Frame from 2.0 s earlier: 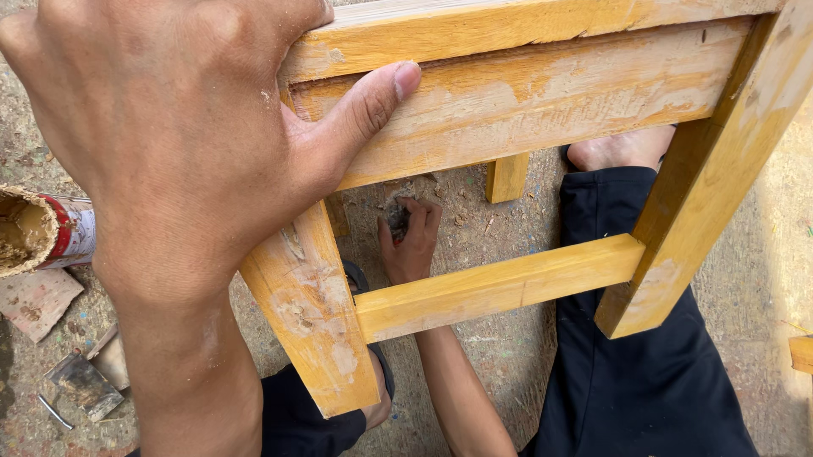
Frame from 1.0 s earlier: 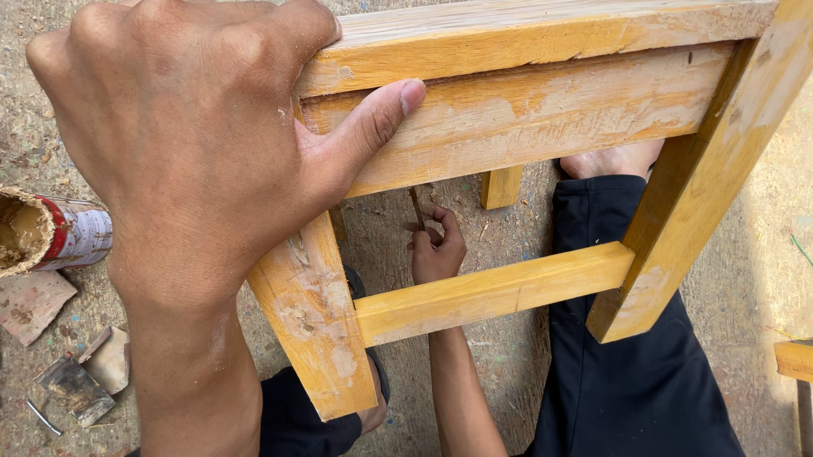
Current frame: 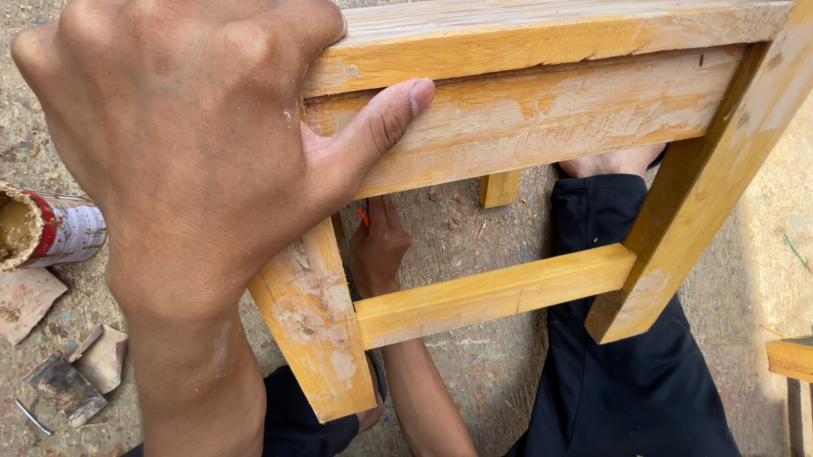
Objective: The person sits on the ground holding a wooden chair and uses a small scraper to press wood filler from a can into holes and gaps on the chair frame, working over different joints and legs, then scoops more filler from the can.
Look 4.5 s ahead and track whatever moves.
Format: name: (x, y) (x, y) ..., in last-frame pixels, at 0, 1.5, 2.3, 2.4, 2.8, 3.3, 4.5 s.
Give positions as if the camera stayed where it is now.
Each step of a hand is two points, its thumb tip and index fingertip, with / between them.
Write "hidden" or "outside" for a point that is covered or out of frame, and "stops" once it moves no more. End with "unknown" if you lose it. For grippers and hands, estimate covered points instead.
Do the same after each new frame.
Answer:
yellow wooden chair: (523, 122) (527, 110) (539, 113) (539, 111) (537, 109) (540, 107) (543, 101)
small scraper with orange handle: (362, 213) (365, 236) (369, 236) (367, 237) (363, 238) (368, 234) (436, 216)
left hand: (378, 123)/(295, 53) (383, 91)/(296, 33) (425, 91)/(309, 52) (427, 90)/(318, 46) (419, 95)/(314, 38) (418, 93)/(313, 48) (431, 74)/(310, 40)
right hand: (369, 212)/(373, 181) (370, 251)/(356, 232) (381, 250)/(362, 228) (381, 246)/(360, 225) (375, 248)/(358, 228) (379, 241)/(362, 221) (438, 219)/(439, 195)

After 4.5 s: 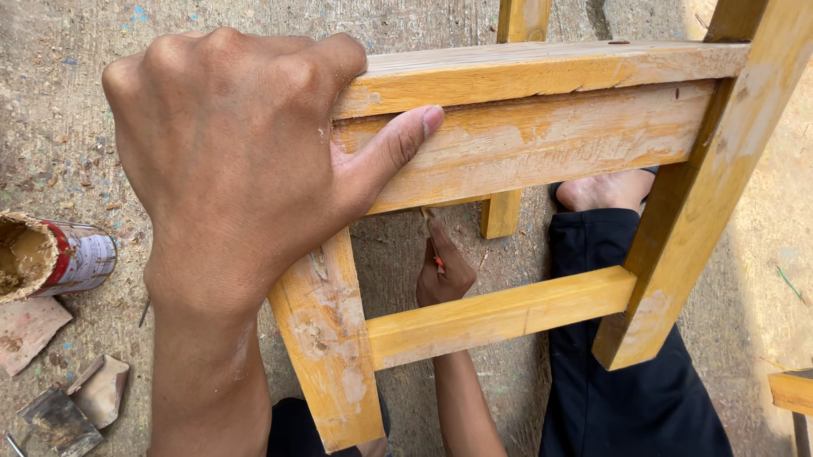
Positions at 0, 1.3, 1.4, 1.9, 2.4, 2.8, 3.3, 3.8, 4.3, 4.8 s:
yellow wooden chair: (527, 146) (536, 149) (535, 148) (532, 144) (534, 139) stops
small scraper with orange handle: (433, 241) (426, 243) (429, 244) (382, 239) (385, 246) (393, 243) (385, 243) (381, 245) (400, 242) hidden
left hand: (431, 120)/(327, 89) (446, 127)/(341, 99) (444, 129)/(340, 103) (437, 123)/(331, 90) (414, 125)/(329, 91) (445, 109)/(336, 82) (441, 106)/(336, 80) (440, 107)/(347, 63) (438, 110)/(348, 72) (431, 110)/(338, 63)
right hand: (435, 244)/(436, 221) (426, 254)/(419, 245) (427, 250)/(421, 243) (379, 252)/(371, 238) (385, 259)/(375, 245) (390, 255)/(380, 235) (378, 259)/(370, 234) (379, 262)/(367, 235) (399, 247)/(400, 230) (405, 282)/(378, 218)

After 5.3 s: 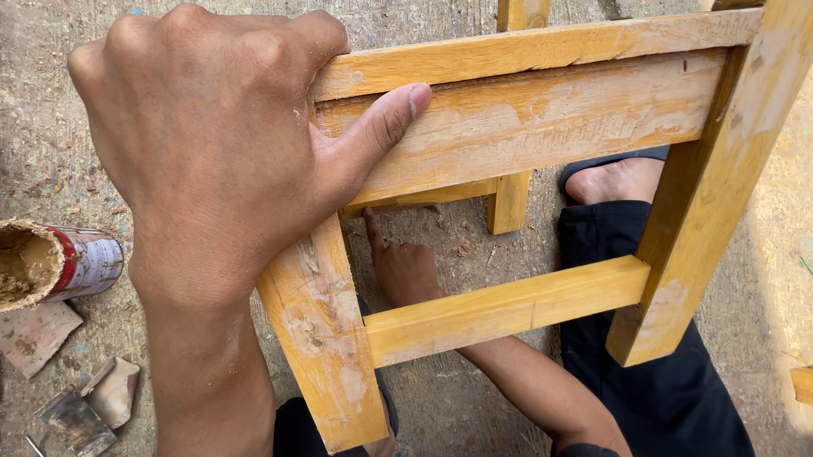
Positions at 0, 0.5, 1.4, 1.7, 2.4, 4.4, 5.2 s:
yellow wooden chair: (523, 124) (526, 126) (525, 119) (513, 120) (509, 93) (502, 132) (563, 212)
small scraper with orange handle: hidden hidden (449, 245) hidden hidden (509, 258) (403, 266)
left hand: (413, 104)/(315, 57) (426, 104)/(315, 70) (425, 98)/(331, 93) (430, 90)/(349, 84) (411, 74)/(334, 70) (379, 106)/(305, 74) (384, 237)/(307, 171)
right hand: (390, 261)/(375, 211) (386, 263)/(376, 212) (444, 248)/(456, 234) (463, 240)/(469, 233) (444, 224)/(454, 189) (484, 251)/(486, 235) (394, 260)/(394, 246)

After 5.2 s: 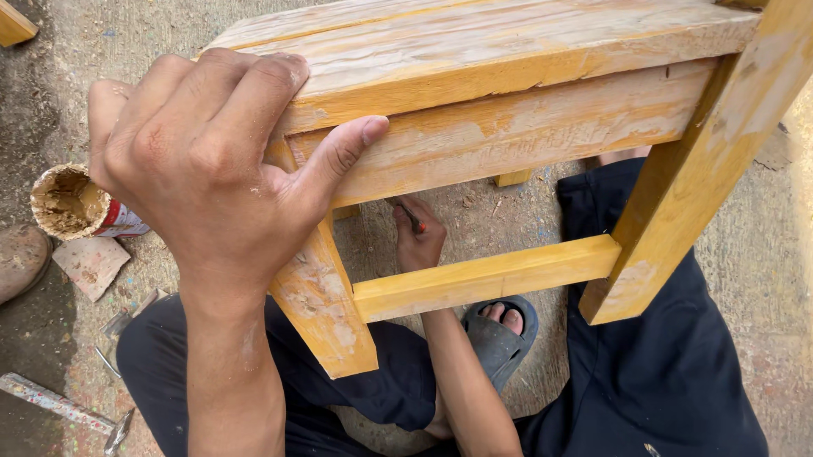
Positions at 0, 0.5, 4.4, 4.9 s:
left hand: (354, 154)/(288, 97) (342, 167)/(279, 103) unknown
right hand: (400, 209)/(400, 196) (391, 205)/(391, 202) (361, 213)/(368, 198) (320, 246)/(324, 224)

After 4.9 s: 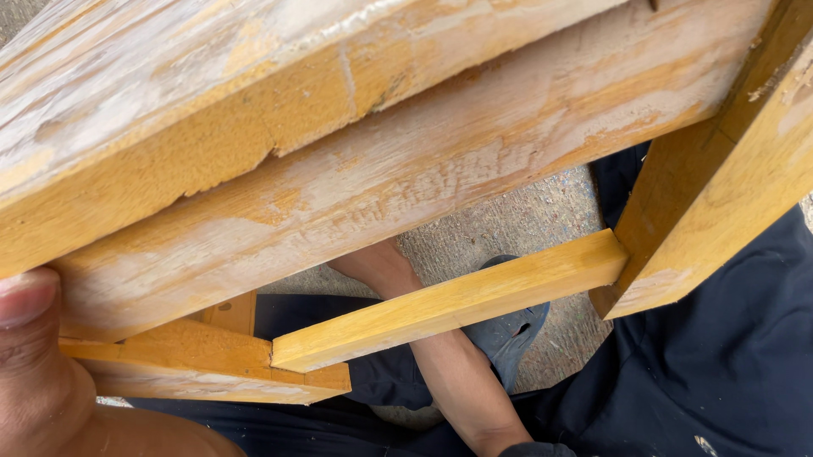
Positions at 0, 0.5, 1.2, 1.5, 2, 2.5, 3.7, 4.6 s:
yellow wooden chair: hidden (426, 114) (423, 133) (423, 139) (374, 123) (370, 104) (404, 130) (377, 103)
small scraper with orange handle: hidden hidden hidden hidden hidden hidden (382, 214) (369, 188)
right hand: (312, 233)/(312, 207) (339, 236)/(334, 223) (349, 240)/(348, 228) (345, 228)/(337, 211) (349, 223)/(326, 174) (350, 216)/(327, 161) (373, 205)/(379, 165) (367, 154)/(374, 147)

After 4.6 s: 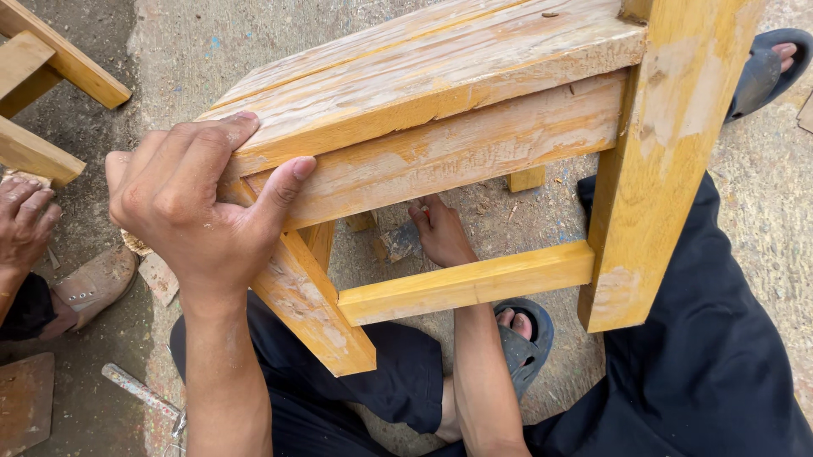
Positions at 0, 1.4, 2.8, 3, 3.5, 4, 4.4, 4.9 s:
yellow wooden chair: (451, 152) (430, 97) (457, 118) (457, 119) (433, 119) (425, 91) (432, 88) (430, 80)
small scraper with orange handle: (406, 236) hidden (307, 353) (253, 297) (168, 208) (186, 208) (172, 200) (168, 190)
left hand: (314, 163)/(252, 145) (272, 109)/(236, 98) (297, 140)/(289, 80) (340, 133)/(331, 64) (454, 87)/(432, 68) (464, 71)/(445, 76) (464, 86)/(447, 77) (453, 85)/(430, 77)
right hand: (411, 208)/(417, 205) (398, 191)/(402, 205) (320, 355)/(319, 344) (202, 265)/(196, 256) (161, 199)/(165, 203) (174, 199)/(179, 202) (169, 196)/(169, 194) (160, 178)/(170, 178)

